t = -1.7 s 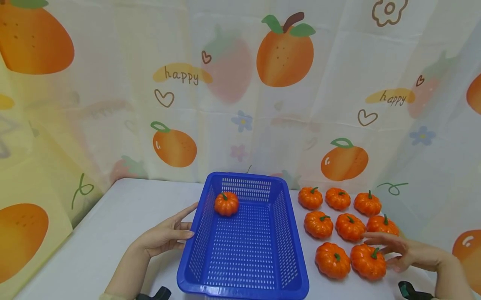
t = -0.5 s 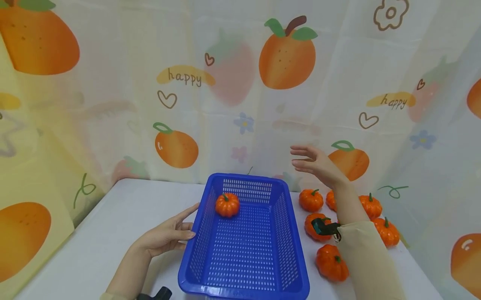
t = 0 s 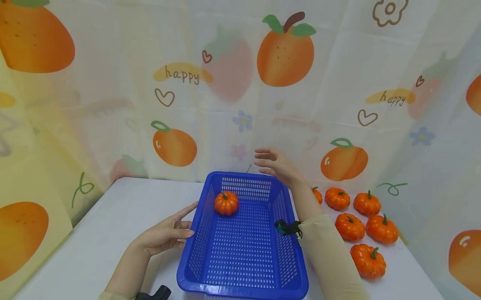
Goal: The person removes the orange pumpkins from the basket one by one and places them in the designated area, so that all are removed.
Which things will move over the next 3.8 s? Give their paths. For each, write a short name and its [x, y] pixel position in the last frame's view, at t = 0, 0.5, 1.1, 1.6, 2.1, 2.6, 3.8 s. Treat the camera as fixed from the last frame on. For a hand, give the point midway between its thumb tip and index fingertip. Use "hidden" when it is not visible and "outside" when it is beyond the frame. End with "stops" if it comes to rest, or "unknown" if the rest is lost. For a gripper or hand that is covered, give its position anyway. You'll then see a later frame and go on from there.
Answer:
small orange toy pumpkin: [226, 203] [226, 203] [226, 203] [226, 203] [226, 205] [235, 179] [318, 156]
right hand: [252, 157] [228, 171] [221, 191] [221, 199] [223, 203] [229, 176] [309, 151]

